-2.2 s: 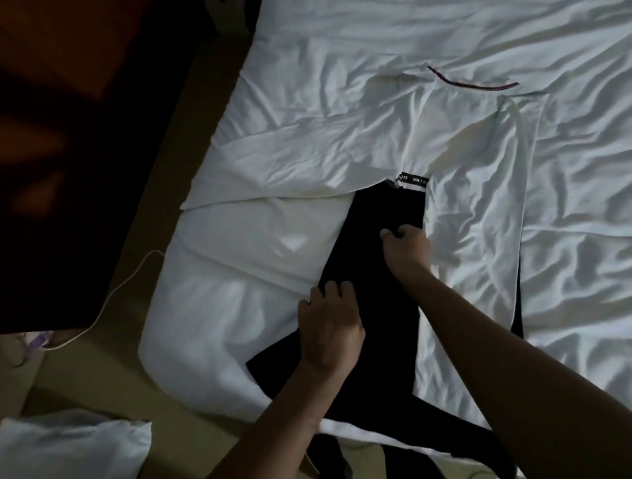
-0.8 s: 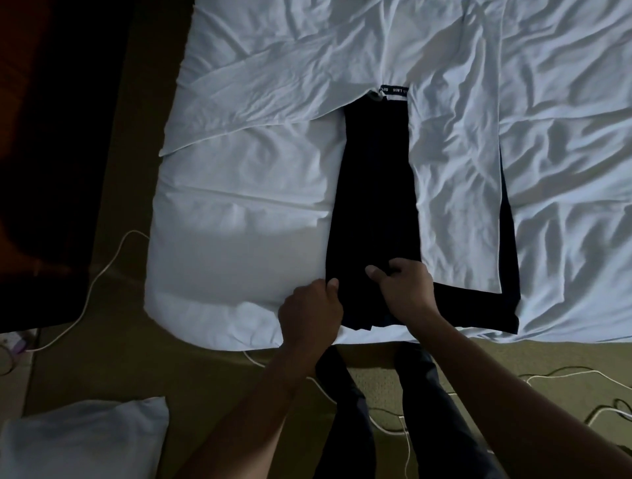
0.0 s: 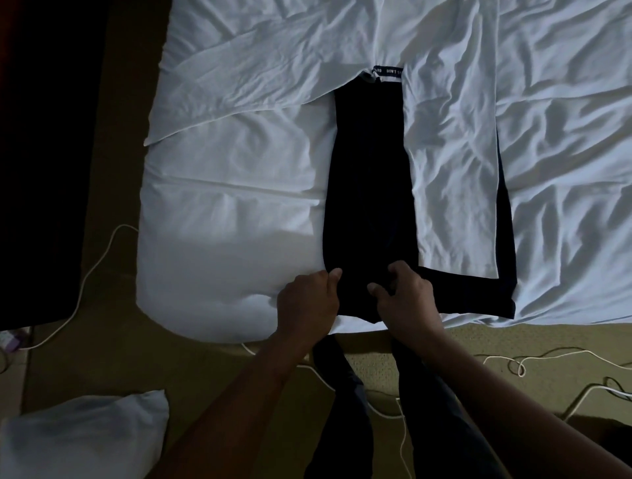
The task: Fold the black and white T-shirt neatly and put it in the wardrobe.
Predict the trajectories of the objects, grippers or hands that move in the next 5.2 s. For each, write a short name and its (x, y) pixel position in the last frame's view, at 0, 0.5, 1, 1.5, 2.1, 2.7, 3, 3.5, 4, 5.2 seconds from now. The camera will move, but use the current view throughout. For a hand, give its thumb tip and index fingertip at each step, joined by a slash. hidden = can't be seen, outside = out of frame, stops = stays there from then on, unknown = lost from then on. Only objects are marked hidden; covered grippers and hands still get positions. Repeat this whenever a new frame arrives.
black and white long-sleeved T-shirt: (403, 133) (401, 128) (411, 127) (413, 88) (403, 97) (418, 116) (422, 123) (424, 106) (419, 117) (418, 112)
left hand: (337, 266)/(325, 289) (335, 248)/(334, 228) (310, 116)/(307, 93) (342, 38)/(332, 42) (286, 100)/(280, 100) (376, 135)/(374, 141) (359, 196)/(345, 187) (367, 157)/(373, 153) (356, 184)/(351, 193) (361, 3)/(358, 7)
right hand: (374, 284)/(385, 273) (369, 238)/(380, 216) (367, 82)/(358, 55) (398, 64)/(395, 79) (390, 47)/(385, 48) (386, 99)/(381, 120) (380, 114)/(379, 123) (401, 141)/(396, 149) (406, 196)/(422, 222) (434, 69)/(437, 78)

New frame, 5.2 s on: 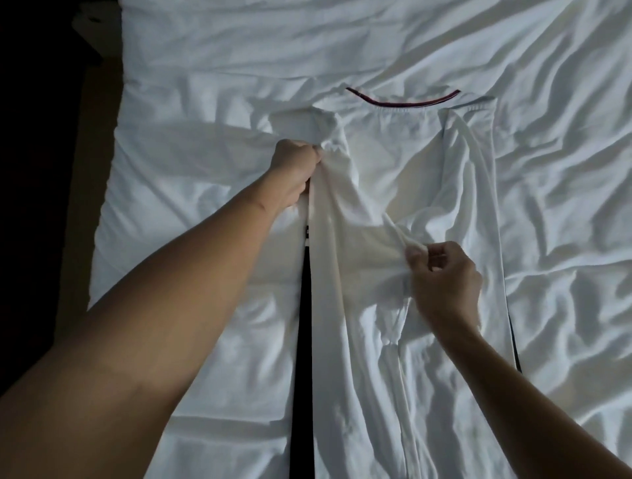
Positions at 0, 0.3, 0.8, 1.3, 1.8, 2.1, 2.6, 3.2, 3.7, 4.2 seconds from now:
black and white long-sleeved T-shirt: (405, 291) (406, 287) (408, 284) (409, 306) (409, 321) (416, 353) (416, 366) (419, 322) (409, 227) (399, 207)
left hand: (325, 153)/(322, 156) (342, 135)/(338, 140) (341, 164)/(349, 153) (373, 307)/(363, 266) (385, 471)/(375, 420) outside outside (362, 395)/(375, 393) (364, 154)/(369, 154) (369, 116)/(363, 97)
right hand: (419, 246)/(424, 253) (353, 280)/(362, 238) (363, 303)/(377, 260) (411, 357)/(418, 313) (422, 464)/(428, 408) outside outside (505, 431)/(489, 403) (483, 173)/(467, 158) (474, 102)/(468, 87)

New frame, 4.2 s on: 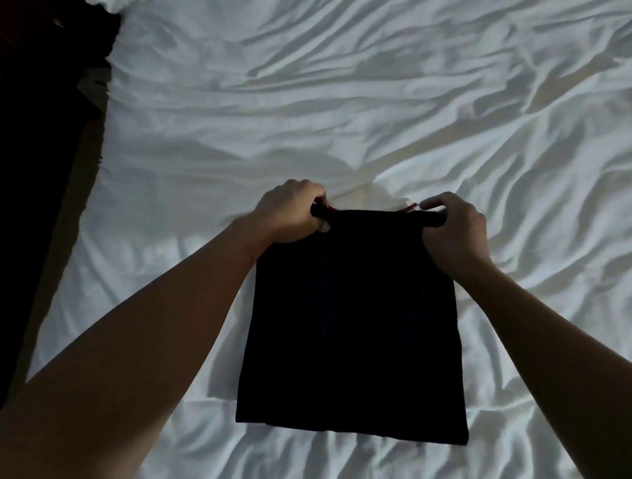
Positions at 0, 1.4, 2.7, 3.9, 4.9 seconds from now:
black and white long-sleeved T-shirt: (354, 321) (354, 306) (184, 324) (152, 419) (170, 406)
left hand: (327, 227)/(323, 206) (292, 341)/(274, 307) (140, 274)/(153, 251) (59, 452)/(54, 475) (117, 341)/(95, 307)
right hand: (427, 223)/(422, 206) (419, 361)/(463, 339) (88, 380)/(94, 385) (210, 461)/(253, 451) (213, 343)/(233, 300)

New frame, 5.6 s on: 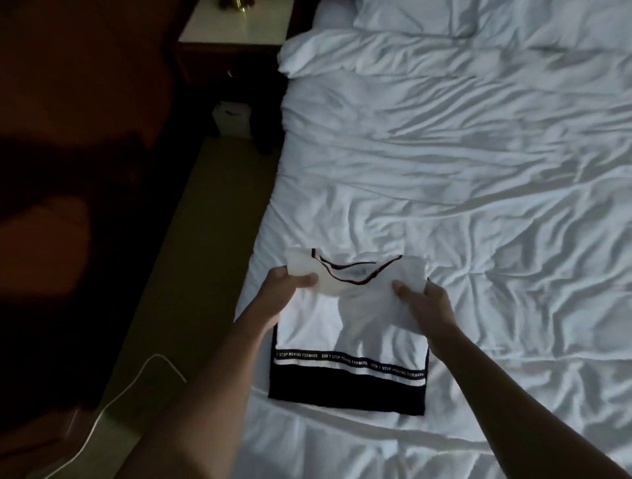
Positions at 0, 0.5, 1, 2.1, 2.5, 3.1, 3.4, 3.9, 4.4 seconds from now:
black and white long-sleeved T-shirt: (352, 331) (411, 311) hidden hidden hidden hidden hidden hidden hidden
left hand: (317, 282)/(316, 273) (247, 292)/(253, 245) unknown
right hand: (395, 284)/(395, 287) outside/(591, 231) unknown

